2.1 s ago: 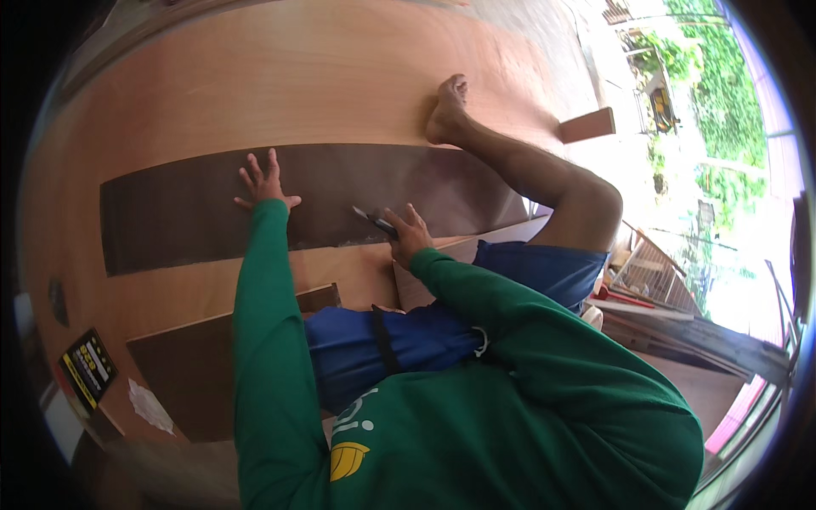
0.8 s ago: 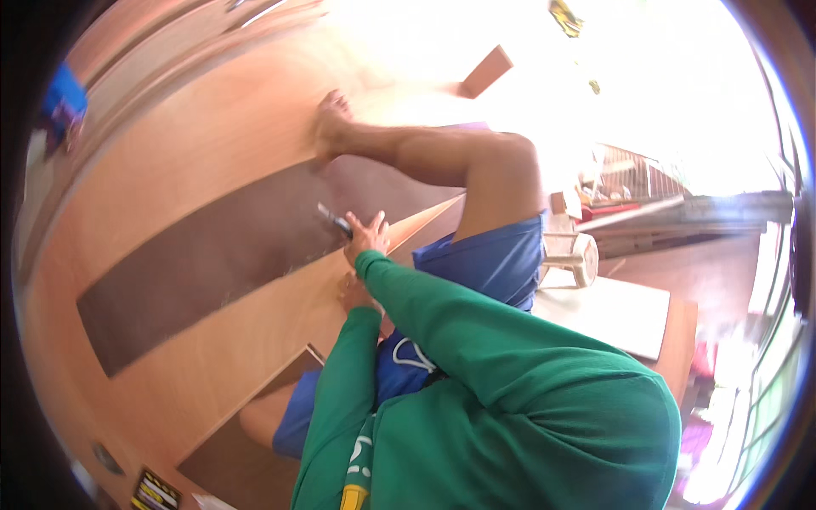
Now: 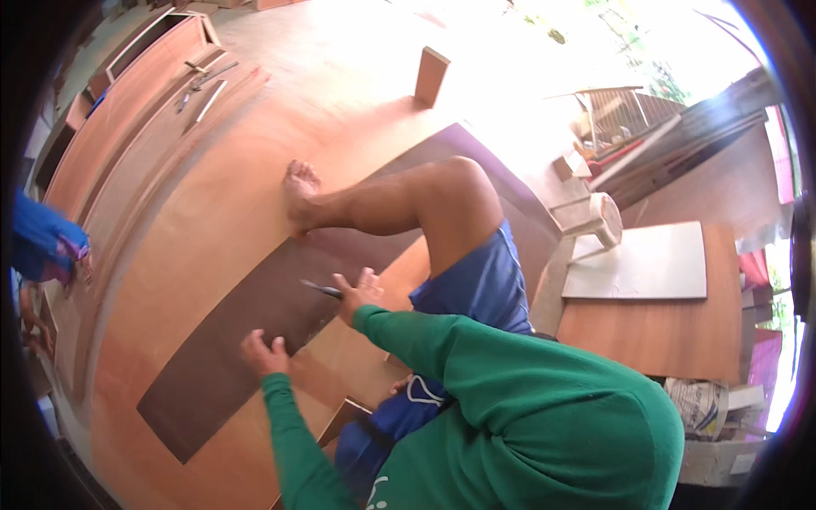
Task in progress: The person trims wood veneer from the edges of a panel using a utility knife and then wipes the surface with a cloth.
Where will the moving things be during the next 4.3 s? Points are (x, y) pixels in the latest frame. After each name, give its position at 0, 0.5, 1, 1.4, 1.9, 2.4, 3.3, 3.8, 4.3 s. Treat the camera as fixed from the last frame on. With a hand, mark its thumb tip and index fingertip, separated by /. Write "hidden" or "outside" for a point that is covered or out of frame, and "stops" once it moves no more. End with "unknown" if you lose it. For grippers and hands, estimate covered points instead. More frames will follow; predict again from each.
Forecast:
black and yellow utility knife: (328, 291) (264, 370) (308, 315) (264, 361) outside outside outside outside outside
dark brown veneered panel: (338, 433) (338, 433) (338, 433) (338, 433) (338, 433) (338, 433) (338, 433) (363, 483) (363, 477)
left hand: (278, 344)/(263, 332) (326, 384)/(301, 378) (288, 481)/(287, 479) (369, 508)/outside outside (368, 508)/outside outside (398, 497)/(417, 492) (318, 406)/(320, 404)
right hand: (342, 305)/(342, 281) (287, 371)/(278, 358) (314, 324)/(315, 314) (276, 365)/(271, 357) outside outside outside outside outside

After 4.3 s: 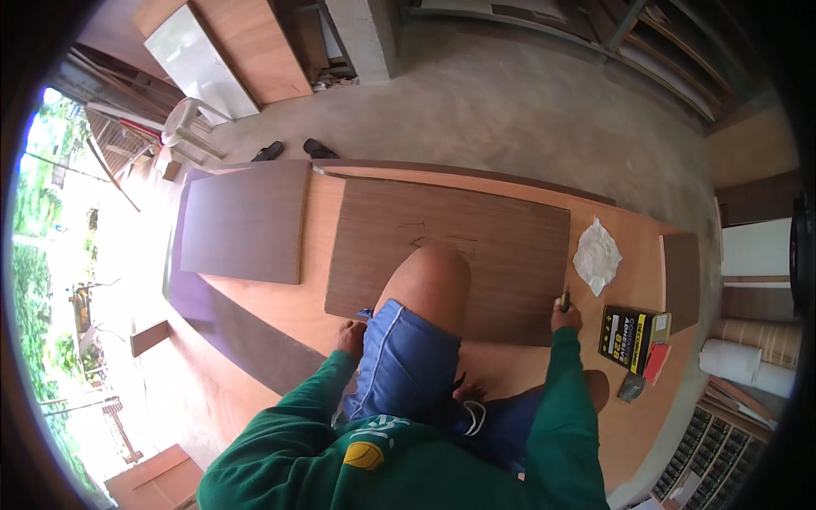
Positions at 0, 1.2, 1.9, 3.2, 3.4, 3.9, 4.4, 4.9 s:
black and yellow utility knife: (565, 300) (576, 266) (579, 321) (557, 236) stops
crumpled white cloth: (597, 256) (582, 249) (600, 264) stops
left hand: (366, 331)/(365, 328) (171, 362)/(170, 357) (398, 143)/(394, 75) (526, 274)/(524, 239) (524, 273)/(523, 236) (523, 277)/(525, 237) (522, 277)/(525, 235) (522, 285)/(526, 234)
right hand: (557, 300)/(568, 298) (569, 271)/(579, 269) (573, 324)/(572, 328) (554, 245)/(557, 252) stops

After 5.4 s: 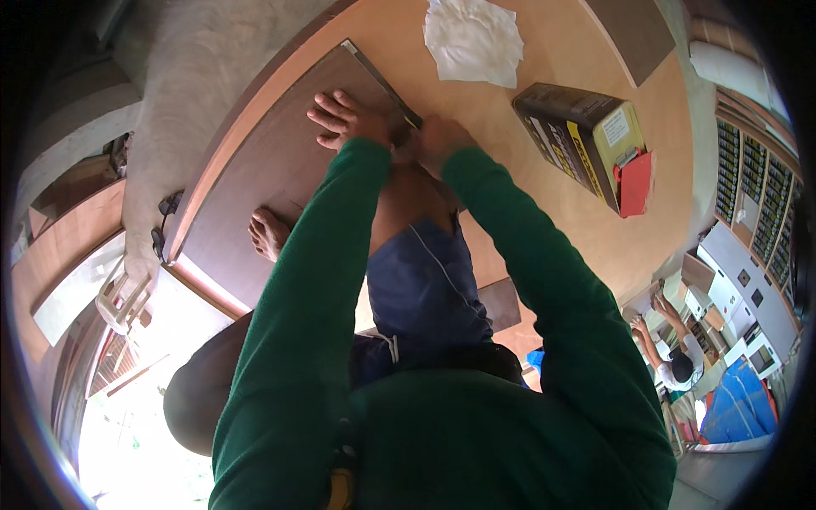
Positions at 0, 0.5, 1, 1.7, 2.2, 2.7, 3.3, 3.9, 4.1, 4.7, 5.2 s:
black and yellow utility knife: (412, 117) (476, 207) (492, 231) (365, 59) (363, 60) (428, 139) (489, 228) (372, 57) (363, 59) (371, 69) (460, 185)
left hand: (387, 143)/(336, 95) (386, 141)/(332, 92) (384, 131)/(328, 88) (379, 132)/(334, 97) (368, 114)/(335, 95) (380, 136)/(331, 92) (383, 127)/(326, 82) (382, 134)/(338, 96) (372, 118)/(334, 98) (388, 137)/(338, 93) (373, 132)/(331, 90)
right hand: (411, 138)/(430, 138) (480, 222)/(493, 223) (491, 241)/(505, 241) (370, 72)/(391, 77) (366, 73)/(386, 78) (434, 158)/(450, 158) (494, 241)/(509, 244) (374, 69)/(396, 75) (365, 73)/(387, 77) (377, 90)/(396, 100) (460, 198)/(477, 202)

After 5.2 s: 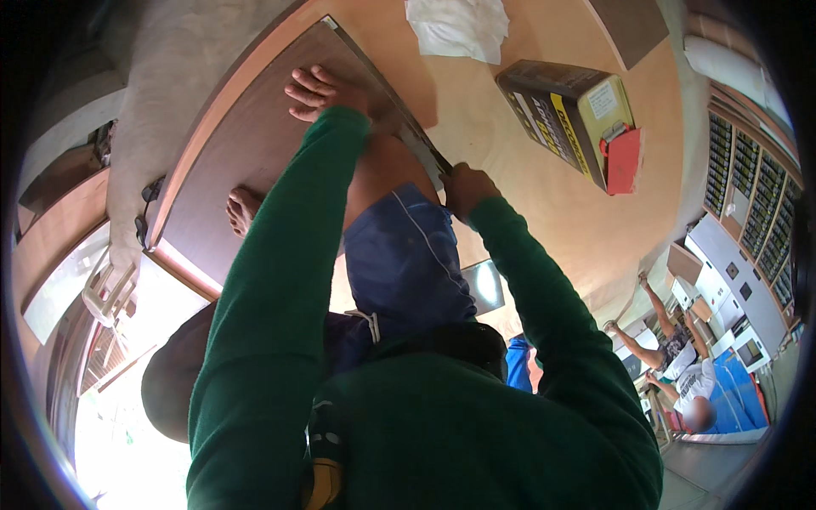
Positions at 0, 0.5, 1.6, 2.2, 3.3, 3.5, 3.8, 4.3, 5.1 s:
black and yellow utility knife: (441, 162) (464, 196) (409, 116) (480, 143) (383, 49) (349, 36) (343, 36) (394, 95) (449, 90)
thin brown veneer strip: hidden hidden hidden hidden hidden hidden hidden (364, 59) (398, 76)
left hand: (353, 109)/(311, 67) (363, 114)/(310, 66) (364, 120)/(311, 68) (368, 120)/(311, 68) (348, 89)/(318, 69) (357, 92)/(318, 74) unknown
right hand: (441, 175)/(458, 180) (466, 214)/(480, 218) (411, 132)/(429, 137) (463, 164)/(483, 159) (382, 62)/(402, 67) (353, 50)/(373, 54) (346, 51)/(366, 52) (401, 113)/(414, 118) (442, 111)/(467, 99)

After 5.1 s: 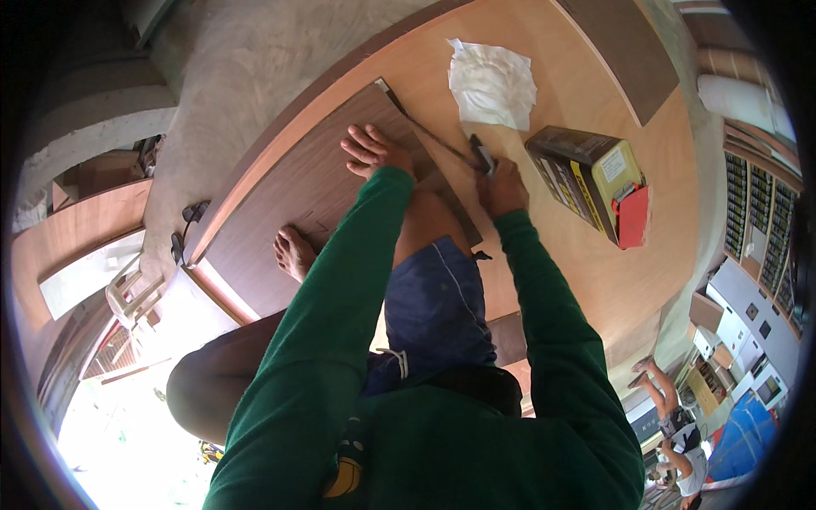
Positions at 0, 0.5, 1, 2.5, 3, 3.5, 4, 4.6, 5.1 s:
black and yellow utility knife: (482, 154) (513, 124) (397, 99) (473, 142) (427, 109) (390, 99) (499, 120) hidden hidden
thin brown veneer strip: (437, 139) (433, 157) hidden (432, 127) (445, 109) stops
thin brown veneer strip: hidden hidden hidden hidden hidden hidden (276, 156) (228, 208) hidden
left hand: (399, 165)/(367, 128) (400, 168)/(362, 128) (411, 166)/(368, 130) (402, 168)/(365, 126) (394, 147)/(366, 127) (411, 168)/(362, 126) (399, 141)/(376, 120) (257, 203)/(240, 182) (216, 449)/(169, 427)
right hand: (476, 174)/(498, 163) (502, 144)/(516, 145) (402, 110)/(418, 117) (470, 163)/(491, 156) (428, 124)/(443, 128) (393, 112)/(406, 115) (478, 145)/(491, 143) (492, 127)/(501, 127) (476, 111)/(489, 107)

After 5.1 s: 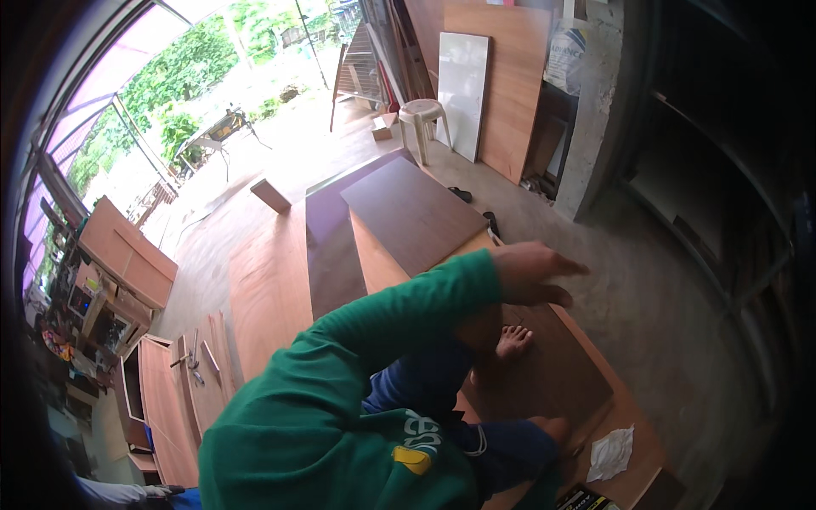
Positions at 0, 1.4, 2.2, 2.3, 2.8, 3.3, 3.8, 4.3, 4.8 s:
black and yellow utility knife: hidden (587, 476) (637, 457) (648, 445) (694, 341) (640, 281) (607, 261) (604, 259) (617, 266)
left hand: (565, 301)/(586, 271) (604, 254)/(602, 263) (506, 264)/(485, 257) (503, 267)/(482, 259) (505, 267)/(483, 258) (496, 266)/(476, 258) (391, 154)/(391, 148) (546, 211)/(537, 215) (605, 244)/(602, 246)
right hand: (587, 453)/(587, 461) (575, 468)/(572, 469) (624, 451)/(618, 460) (637, 440)/(634, 451) (683, 339)/(687, 351) (637, 281)/(646, 282) (612, 271)/(613, 275) (604, 257)/(598, 262) (617, 272)/(615, 276)

